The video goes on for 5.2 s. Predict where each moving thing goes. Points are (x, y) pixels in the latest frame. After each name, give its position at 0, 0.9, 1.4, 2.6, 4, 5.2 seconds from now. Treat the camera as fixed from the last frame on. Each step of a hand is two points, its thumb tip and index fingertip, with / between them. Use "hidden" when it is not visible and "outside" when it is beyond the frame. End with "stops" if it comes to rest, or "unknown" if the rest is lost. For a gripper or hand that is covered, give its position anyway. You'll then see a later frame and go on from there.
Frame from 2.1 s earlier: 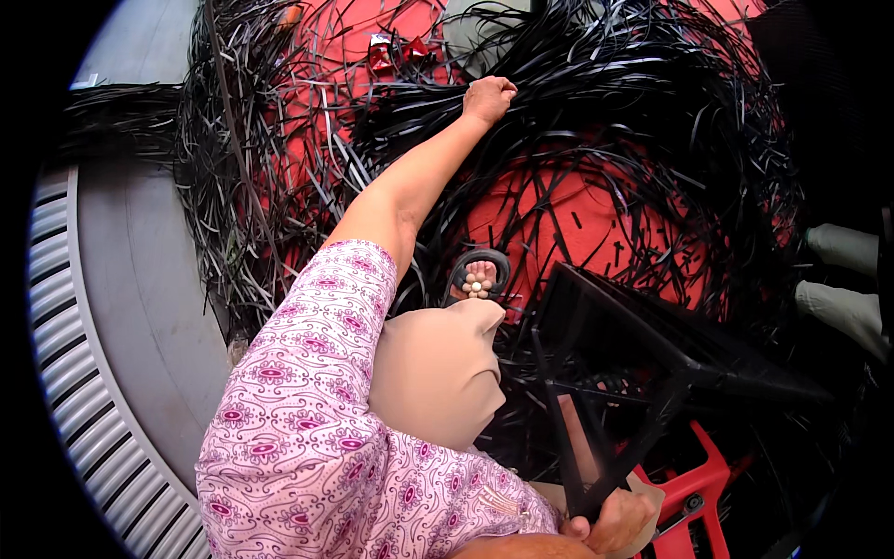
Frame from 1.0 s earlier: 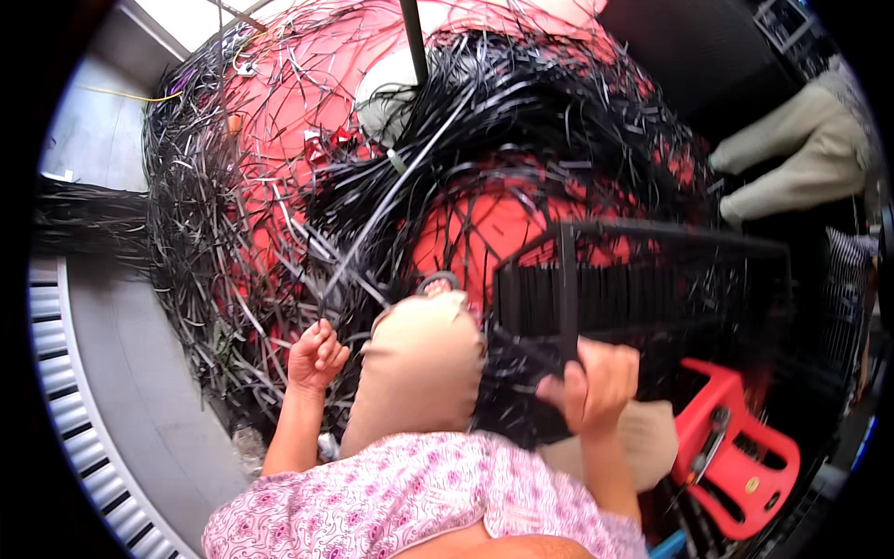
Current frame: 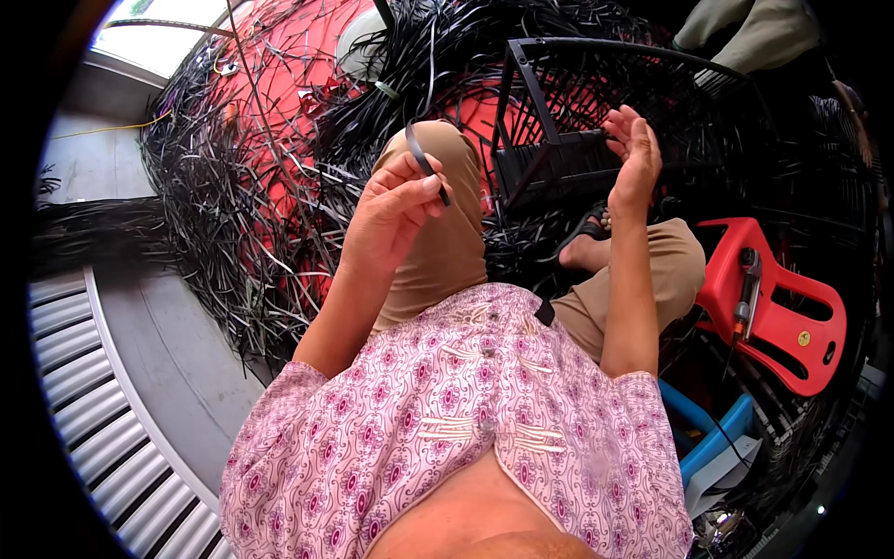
black metal frame with woven strips: (615, 119) (618, 110) (642, 212) (654, 219) (639, 222) (644, 217)
black plastic rattan strip: (416, 147) (474, 20) (572, 182) (583, 223) (585, 237) (611, 230)
gray pneumatic staple gun: (747, 286) (747, 286) (747, 286) (747, 286) (751, 274) (697, 266)
left hand: (430, 180)/(439, 168) (494, 31)/(495, 36) (591, 206)/(587, 203) (602, 262)/(596, 259) (603, 278)/(589, 286) (632, 273)/(623, 276)
right hand: (643, 121)/(623, 109) (540, 125)/(555, 123) (572, 326)/(582, 317) (619, 277)/(605, 275) (742, 291)/(751, 292) (719, 298)/(720, 281)

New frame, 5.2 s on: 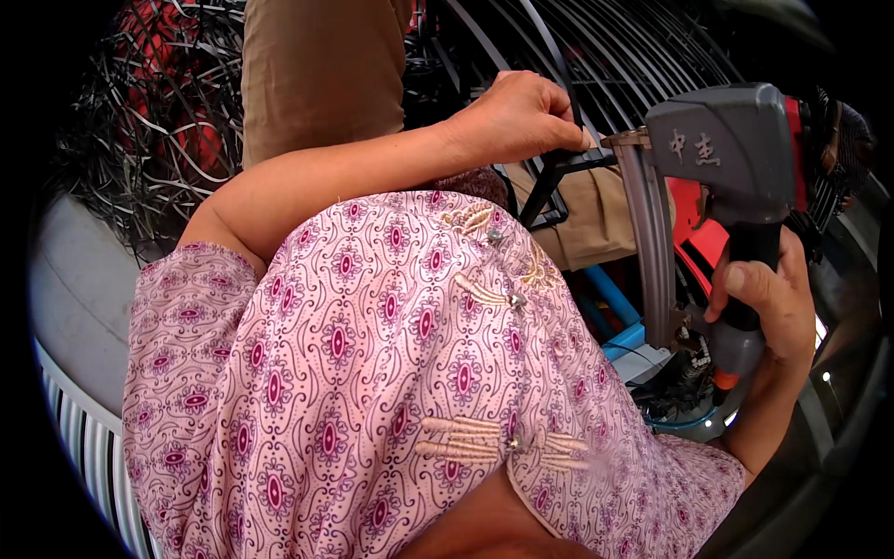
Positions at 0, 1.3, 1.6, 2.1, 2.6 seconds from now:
black metal frame with woven strips: (622, 70) (624, 62) (627, 59) (636, 62) (692, 70)
black plastic rattan strip: (562, 70) (589, 72) (592, 73) (589, 65) hidden
gray pneumatic staple gun: (719, 196) (714, 191) (709, 184) (756, 201) (762, 241)
left hand: (581, 141)/(565, 140) (607, 161)/(582, 160) (609, 157)/(589, 156) (611, 134)/(588, 134) (599, 162)/(612, 122)
right hand: (727, 260)/(721, 221) (711, 232)/(713, 220) (706, 238)/(708, 235) (790, 242)/(767, 228) (776, 248)/(775, 237)

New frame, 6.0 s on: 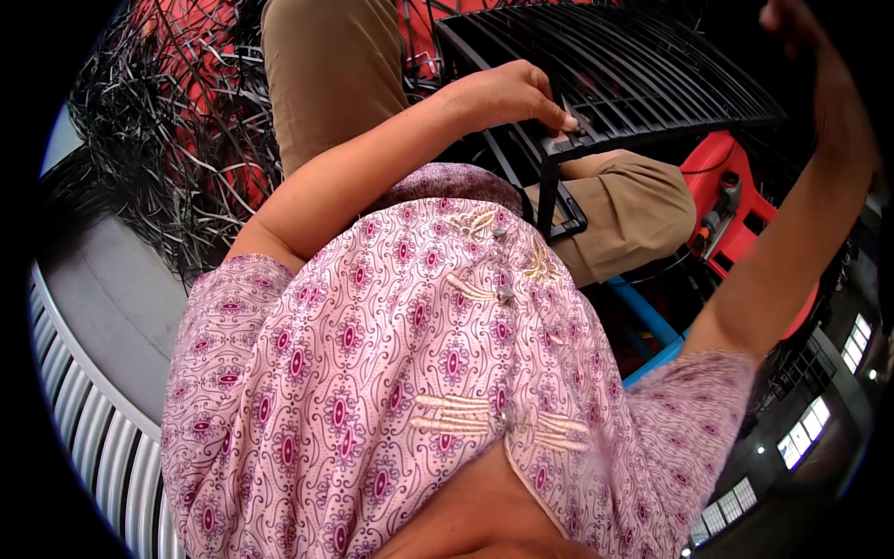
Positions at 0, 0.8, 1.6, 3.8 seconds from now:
left hand: (571, 128)/(556, 128) (562, 120)/(535, 122) (561, 104)/(550, 93) (564, 133)/(545, 137)
right hand: (776, 36)/(756, 25) (569, 149)/(579, 125) (569, 161)/(570, 153) unknown

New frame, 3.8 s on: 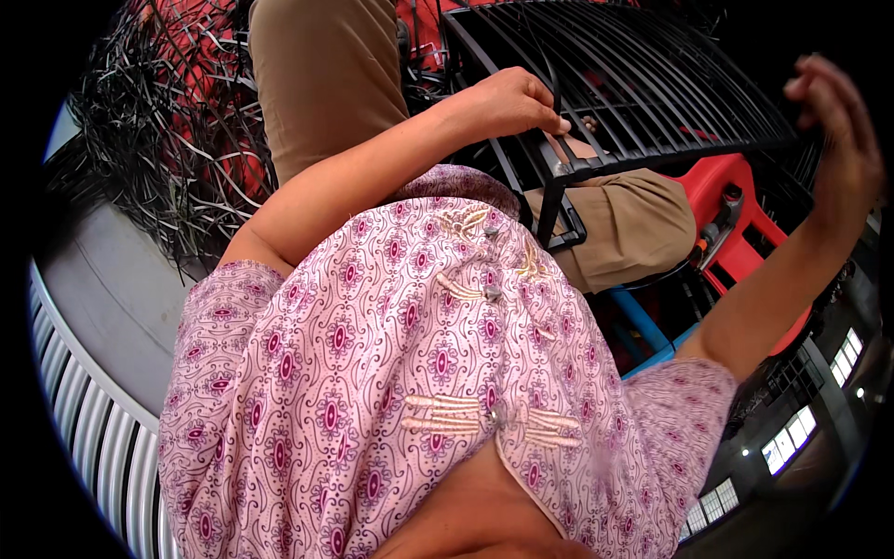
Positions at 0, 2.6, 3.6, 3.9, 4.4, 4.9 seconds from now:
black plastic rattan strip: (556, 101) (561, 100) (553, 106) (552, 96) (668, 119) (629, 167)
left hand: (563, 130)/(543, 133) (573, 116)/(560, 121) (556, 129)/(544, 123) (561, 115)/(543, 116) (658, 148)/(638, 147) (568, 150)/(575, 145)

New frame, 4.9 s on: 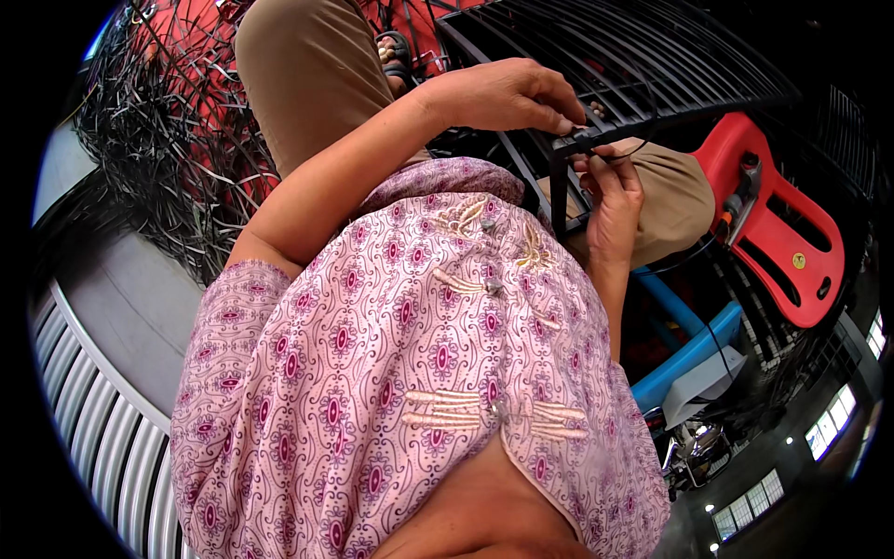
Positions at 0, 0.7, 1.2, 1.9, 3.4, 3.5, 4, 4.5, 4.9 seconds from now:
black plastic rattan strip: (636, 140) (662, 123) (628, 136) (677, 181) (616, 172) (614, 172) (559, 166) (585, 203) (562, 194)
left hand: (568, 129)/(576, 124) (571, 119)/(565, 124) (607, 129)/(590, 126) (585, 131)/(584, 120) (582, 102)/(580, 91) (585, 106)/(584, 94) (572, 108)/(575, 93) (559, 102)/(565, 86) (563, 101)/(567, 86)
right hand: (597, 159)/(597, 149) (565, 125)/(559, 117) (603, 161)/(610, 147) (751, 313)/(741, 290) (636, 279)/(637, 279) (619, 274)/(618, 273) (705, 237)/(727, 219) (699, 227)/(691, 222) (634, 286)/(630, 286)

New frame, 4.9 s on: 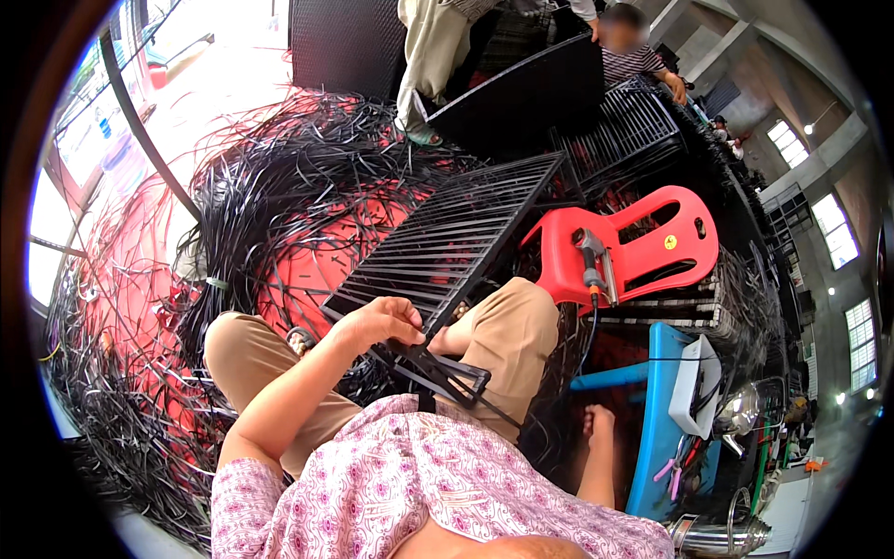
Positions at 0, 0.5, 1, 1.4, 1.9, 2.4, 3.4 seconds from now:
black metal frame with woven strips: (444, 240) (444, 240) (444, 240) (429, 274) (433, 273) (442, 243) (464, 243)
black plastic rattan strip: (475, 394) (479, 398) (422, 333) (424, 331) (398, 327) (406, 334) (398, 320)
left hand: (420, 339)/(417, 327) (422, 339)/(420, 329) (420, 337)/(422, 336) (416, 339)/(415, 339) (375, 318)/(374, 322) (392, 331)/(386, 331) (373, 316)/(375, 315)
right hand: (590, 407)/(588, 409) (549, 334)/(554, 329) (449, 323)/(431, 333) (426, 337)/(424, 331) (424, 341)/(423, 337) (423, 342)/(421, 340) (432, 345)/(420, 335)

